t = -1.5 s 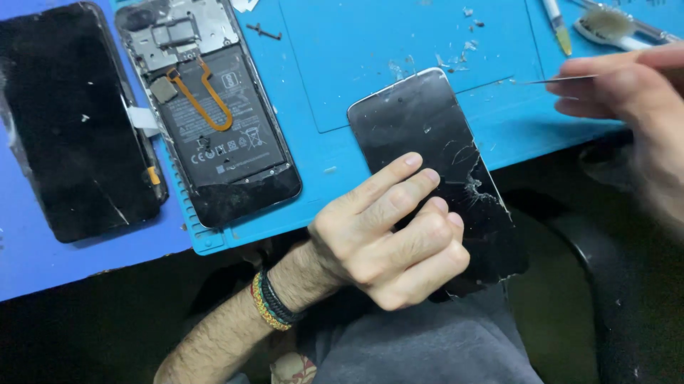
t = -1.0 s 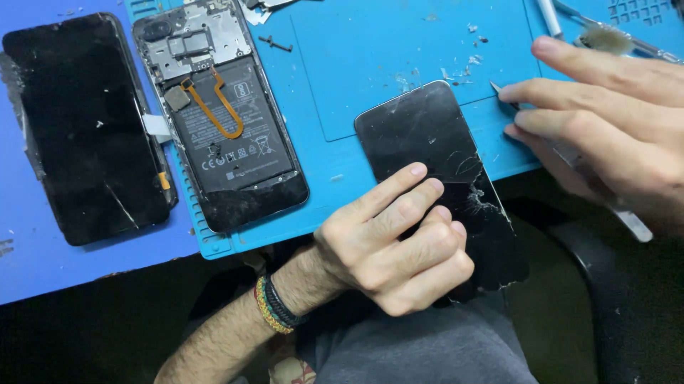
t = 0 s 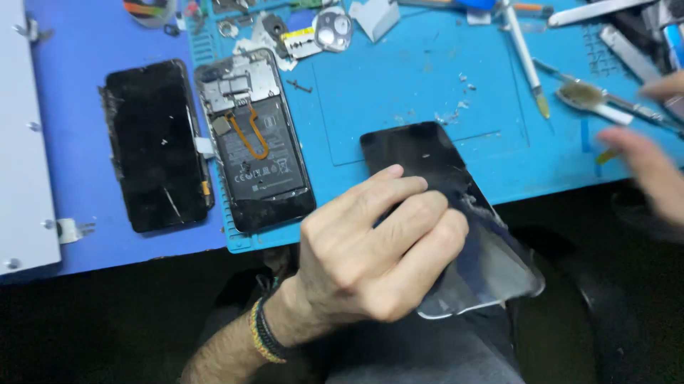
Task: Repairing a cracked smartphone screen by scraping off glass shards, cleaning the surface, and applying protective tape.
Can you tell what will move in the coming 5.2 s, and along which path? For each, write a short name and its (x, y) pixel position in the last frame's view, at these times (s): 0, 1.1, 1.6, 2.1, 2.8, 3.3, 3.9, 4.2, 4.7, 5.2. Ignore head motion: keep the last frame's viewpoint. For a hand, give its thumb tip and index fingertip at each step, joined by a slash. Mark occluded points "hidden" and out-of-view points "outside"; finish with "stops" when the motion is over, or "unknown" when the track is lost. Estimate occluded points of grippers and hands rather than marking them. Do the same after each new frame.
cracked phone screen with silver back: (451, 217) (266, 136) (235, 179) (132, 370) (342, 347) (366, 308) (354, 307) (366, 281) stops
gray cleaning rag: hidden hidden hidden hidden (334, 115) (536, 205) (449, 69) (652, 255) outside (632, 127)
left hand: (450, 209)/(453, 226) (236, 109)/(265, 100) (203, 141)/(229, 100) (96, 333)/(178, 288) (354, 357)/(351, 296) (384, 309)/(370, 258) (360, 323)/(361, 242) (338, 261)/(357, 239) (379, 278)/(365, 237) (377, 278)/(362, 240)
right hand: (602, 150)/(600, 121) outside (452, 265)/(466, 256) (430, 275)/(433, 254) (368, 123)/(332, 119) (563, 198)/(543, 202) (493, 92)/(444, 74) (673, 257)/(661, 266) outside (606, 126)/(648, 112)

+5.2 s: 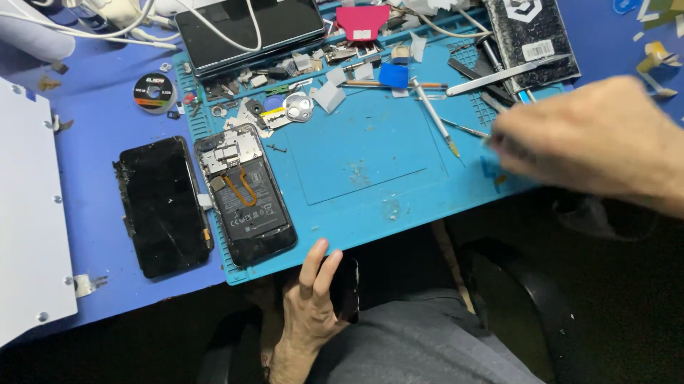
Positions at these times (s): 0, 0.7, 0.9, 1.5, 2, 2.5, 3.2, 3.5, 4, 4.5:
cracked phone screen with silver back: (346, 290) (346, 287) (347, 287) (355, 290) (352, 275) (359, 279) (354, 285) (352, 287) (357, 286) (336, 213)
gray cleaning rag: (508, 149) (517, 207) (400, 202) (530, 246) (429, 169) (588, 251) (517, 264) (341, 196) (567, 290) hidden
left hand: (353, 287)/(336, 255) (349, 287)/(337, 255) (350, 288)/(337, 252) (359, 294)/(339, 255) (307, 285)/(344, 250) (327, 295)/(340, 255) (323, 292)/(345, 257) (331, 291)/(343, 253) (331, 305)/(346, 253) (269, 181)/(335, 146)
right hand: (492, 150)/(515, 139) (480, 200)/(482, 203) (444, 209)/(445, 212) (516, 244)/(500, 247) (497, 179)/(444, 177) (581, 228)/(537, 251) (529, 235)/(532, 245) (408, 206)/(368, 205) (512, 164)/(452, 147) unknown

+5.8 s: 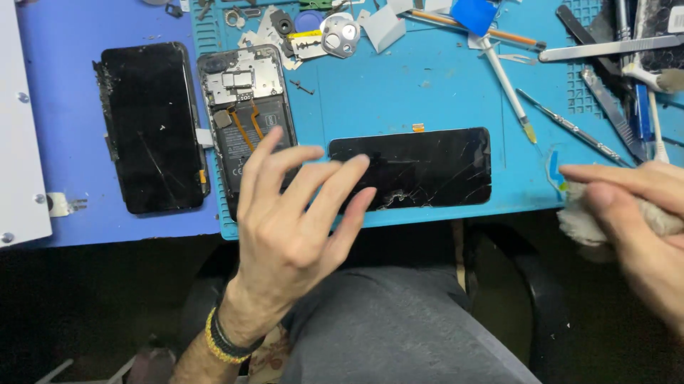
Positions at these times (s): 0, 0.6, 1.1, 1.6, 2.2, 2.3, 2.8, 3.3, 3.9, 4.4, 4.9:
cracked phone screen with silver back: (410, 169) (413, 171) (428, 150) (417, 166) stops
gray cleaning rag: (604, 217) (474, 131) (539, 157) (591, 213) (462, 304) (440, 321) (438, 319) (419, 168) (372, 132) (506, 195) (446, 206)
left hand: (374, 184)/(364, 160) (371, 213)/(323, 117) (395, 212)/(342, 104) (406, 234)/(362, 117) (419, 327)/(433, 315) (422, 342)/(429, 328) (431, 299)/(433, 291) (372, 241)/(386, 216) (372, 246)/(386, 221) (360, 240)/(373, 225) (363, 188)/(371, 182)
right hand: (589, 184)/(569, 165) (503, 167)/(440, 145) (521, 161)/(526, 130) (602, 251)/(596, 238) (503, 357)/(473, 254) (439, 375)/(425, 286) (459, 331)/(440, 323) (456, 186)/(426, 182) (387, 177)/(372, 168) (512, 201)/(479, 188) (462, 218)/(449, 214)

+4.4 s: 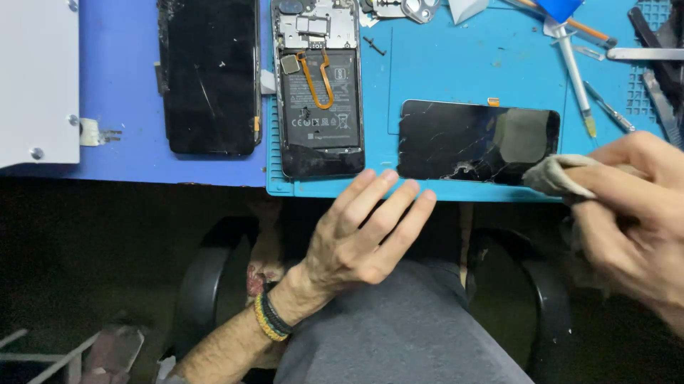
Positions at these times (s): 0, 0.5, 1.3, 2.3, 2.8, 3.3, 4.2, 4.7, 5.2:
gray cleaning rag: (561, 178) (495, 186) (481, 174) (470, 191) (472, 187) (505, 192) (479, 142) (586, 189) (624, 182)
left hand: (418, 204)/(433, 191) (418, 157)/(430, 149) (416, 159)/(427, 150) (417, 159)/(428, 150) (418, 160)/(430, 147) (418, 156)/(432, 149) (416, 158)/(431, 150) (408, 167)/(431, 154) (410, 167)/(425, 160)
right hand: (566, 185)/(534, 170) (512, 198)/(497, 193) (489, 196)/(486, 188) (495, 196)/(480, 199) (498, 184)/(485, 193) (539, 210)/(505, 197) (540, 176)/(506, 163) (600, 220)/(578, 197) (613, 197)/(602, 194)

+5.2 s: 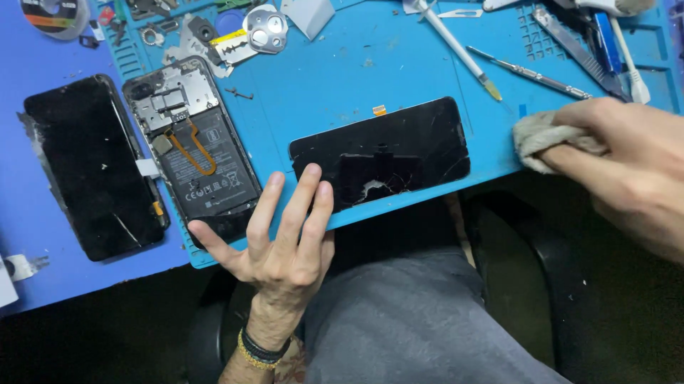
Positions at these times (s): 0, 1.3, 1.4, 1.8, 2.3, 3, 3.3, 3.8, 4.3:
gray cleaning rag: (547, 139) (342, 186) (328, 141) (322, 195) (312, 202) (319, 201) (351, 128) (361, 206) (415, 135)
left hand: (314, 202)/(331, 187) (310, 214)/(321, 209) (312, 219)/(321, 216) (313, 232)/(321, 222) (311, 235)/(321, 228) (315, 227)/(319, 222) (314, 225)/(319, 227) (311, 224)/(318, 224) (311, 218)/(318, 225)
right hand: (540, 159)/(532, 156) (361, 172)/(361, 165) (343, 160)/(351, 165) (340, 183)/(340, 189) (332, 195)/(322, 195) (344, 185)/(339, 186) (358, 174)/(361, 178) (384, 187)/(387, 191) (449, 145)/(439, 144)

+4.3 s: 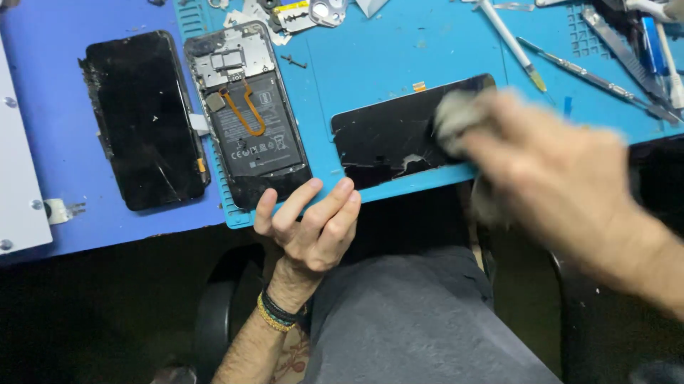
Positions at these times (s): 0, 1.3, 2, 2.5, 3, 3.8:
gray cleaning rag: (460, 119) (506, 119) (520, 193) (525, 128) (364, 110) (428, 268)
left hand: (349, 191)/(356, 198) (339, 195)/(353, 200) (391, 222)/(377, 206) (392, 193)/(363, 168) (398, 188)/(315, 109) (375, 204)/(329, 114)
right hand: (493, 131)/(483, 130) (500, 156)/(506, 147) (551, 215)/(517, 199) (547, 156)/(530, 142) (407, 129)/(379, 123) (477, 269)/(433, 267)

